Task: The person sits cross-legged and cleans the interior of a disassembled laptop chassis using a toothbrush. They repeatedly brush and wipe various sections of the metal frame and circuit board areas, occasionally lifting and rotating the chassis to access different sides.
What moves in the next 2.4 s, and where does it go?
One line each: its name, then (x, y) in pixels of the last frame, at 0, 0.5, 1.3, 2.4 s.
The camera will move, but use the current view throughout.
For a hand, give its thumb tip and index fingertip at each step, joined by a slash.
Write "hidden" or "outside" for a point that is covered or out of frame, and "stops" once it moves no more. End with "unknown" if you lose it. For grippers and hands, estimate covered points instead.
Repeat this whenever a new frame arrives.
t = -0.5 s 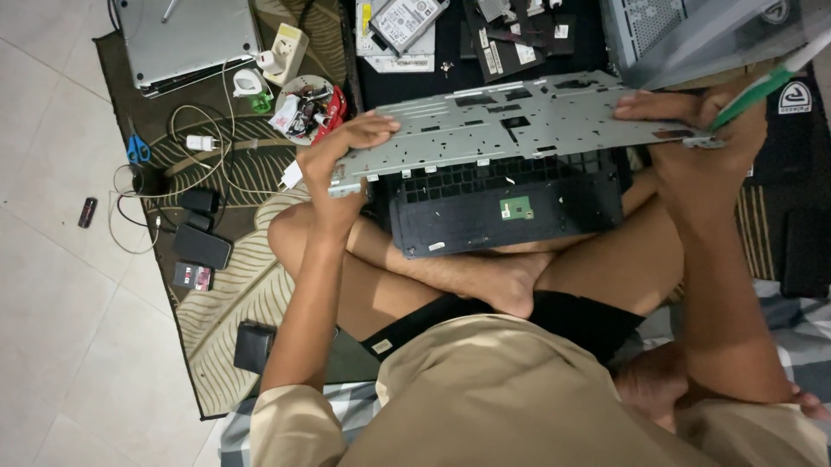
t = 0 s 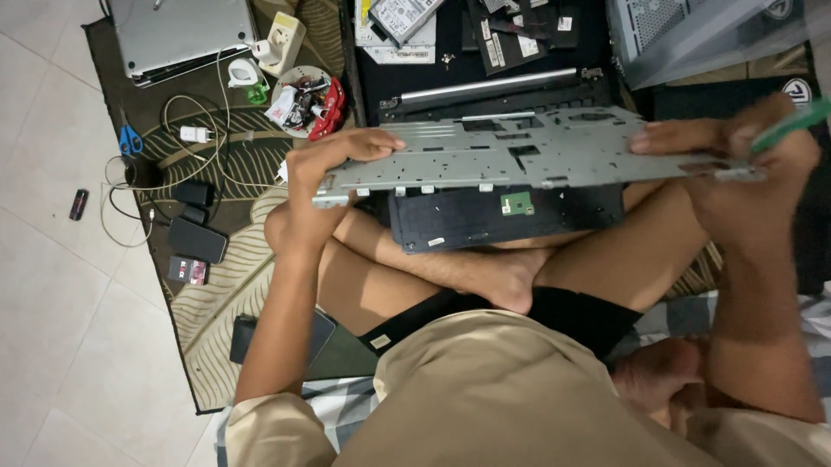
silver metal keyboard backplate: (526, 149) (534, 157) (547, 87) (539, 186)
green and white toothbrush: (795, 123) (809, 153) (782, 112) (771, 114)
left hand: (374, 162)/(387, 158) (374, 178)/(384, 166) (412, 150)/(326, 103) (451, 193)/(483, 191)
right hand: (681, 144)/(712, 144) (707, 164)/(669, 164) (686, 118)/(763, 89) (715, 153)/(651, 152)

